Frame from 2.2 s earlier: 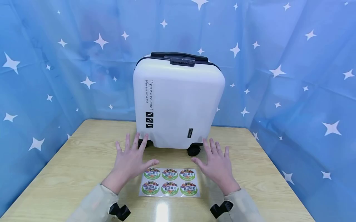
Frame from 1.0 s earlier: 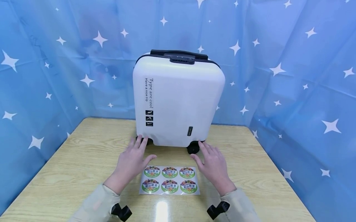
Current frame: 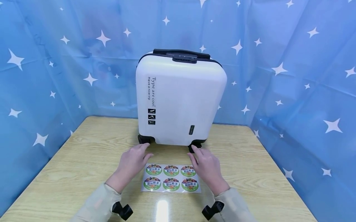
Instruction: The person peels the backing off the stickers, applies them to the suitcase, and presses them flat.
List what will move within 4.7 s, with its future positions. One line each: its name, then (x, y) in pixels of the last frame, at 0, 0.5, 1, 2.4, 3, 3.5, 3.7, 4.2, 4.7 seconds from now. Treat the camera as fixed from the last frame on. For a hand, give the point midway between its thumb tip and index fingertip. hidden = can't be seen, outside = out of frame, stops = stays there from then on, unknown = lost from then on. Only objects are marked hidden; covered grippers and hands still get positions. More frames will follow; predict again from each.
white backing sheet of oval stickers: (171, 178) (171, 178) (171, 178) (171, 178) (172, 178) (174, 175) (175, 174) (177, 173) (178, 175)
colorful oval fruit sticker: (154, 170) (154, 170) (154, 170) (154, 170) (155, 170) (158, 166) (160, 163) (164, 161) (167, 161)
left hand: (155, 150) (156, 154) (154, 158) (153, 167) (153, 168) (157, 163) (159, 160) (163, 156) (168, 155)
right hand: (194, 150) (191, 153) (188, 156) (180, 164) (180, 164) (178, 164) (177, 164) (175, 165) (172, 163)

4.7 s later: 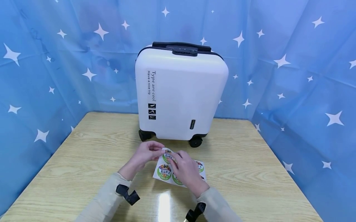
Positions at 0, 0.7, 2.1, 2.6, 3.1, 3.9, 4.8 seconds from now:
white backing sheet of oval stickers: (180, 170) (182, 170) (188, 167) (189, 169) (187, 168) (183, 166) (182, 169)
colorful oval fruit sticker: (169, 157) (171, 157) (172, 158) (173, 159) (172, 159) (176, 156) (179, 154)
left hand: (169, 150) (171, 151) (172, 155) (170, 156) (167, 156) (163, 156) (160, 158)
right hand: (173, 158) (172, 156) (173, 160) (175, 160) (179, 159) (185, 155) (188, 154)

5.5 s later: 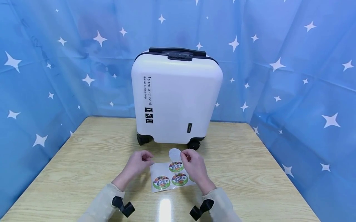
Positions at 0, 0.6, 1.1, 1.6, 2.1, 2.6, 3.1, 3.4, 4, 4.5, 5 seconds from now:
colorful oval fruit sticker: (175, 155) (176, 151) (174, 148) (171, 149) (168, 150) (169, 148) (168, 151) (168, 152) (168, 156) (170, 153) (170, 148)
left hand: (157, 160) (166, 153) (168, 148) (170, 147) (170, 146) (168, 147) (168, 149) (168, 150) (171, 154) (169, 151) (167, 147)
right hand: (185, 155) (185, 151) (185, 149) (180, 152) (175, 157) (174, 157) (177, 154) (180, 152) (180, 155) (180, 155) (182, 148)

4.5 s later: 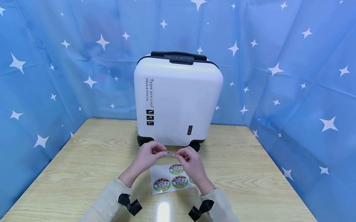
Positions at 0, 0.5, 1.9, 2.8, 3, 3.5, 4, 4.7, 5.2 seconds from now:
colorful oval fruit sticker: (171, 154) (171, 149) (168, 136) (169, 127) (169, 125) (169, 118) (165, 111) (165, 102) (165, 96)
left hand: (170, 153) (168, 148) (164, 135) (165, 127) (165, 125) (165, 117) (162, 110) (161, 101) (162, 94)
right hand: (180, 156) (182, 150) (179, 136) (181, 127) (181, 125) (181, 118) (178, 110) (177, 101) (177, 95)

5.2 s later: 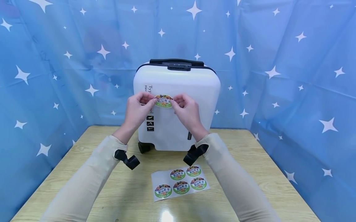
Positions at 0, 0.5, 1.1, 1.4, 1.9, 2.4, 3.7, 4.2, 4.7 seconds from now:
colorful oval fruit sticker: (164, 101) (164, 96) (164, 93) stops
left hand: (160, 99) (161, 92) (160, 90) (160, 90) (160, 89) (159, 89) (155, 94) (156, 101) (165, 116)
right hand: (175, 100) (176, 95) (175, 92) (175, 91) (175, 91) (175, 91) (177, 98) (174, 93) (166, 88)

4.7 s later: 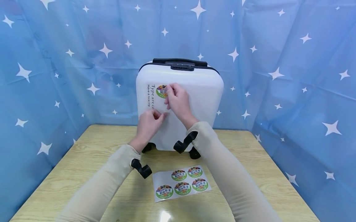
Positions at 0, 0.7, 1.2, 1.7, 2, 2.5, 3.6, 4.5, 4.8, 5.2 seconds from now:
left hand: (168, 117) (172, 125) (174, 136) (172, 142) (171, 145) (170, 154) (168, 164) (170, 167) stops
right hand: (169, 88) (173, 97) (170, 93) (163, 87) (164, 90) (166, 97) (174, 107) (181, 133) (182, 140) (185, 149)

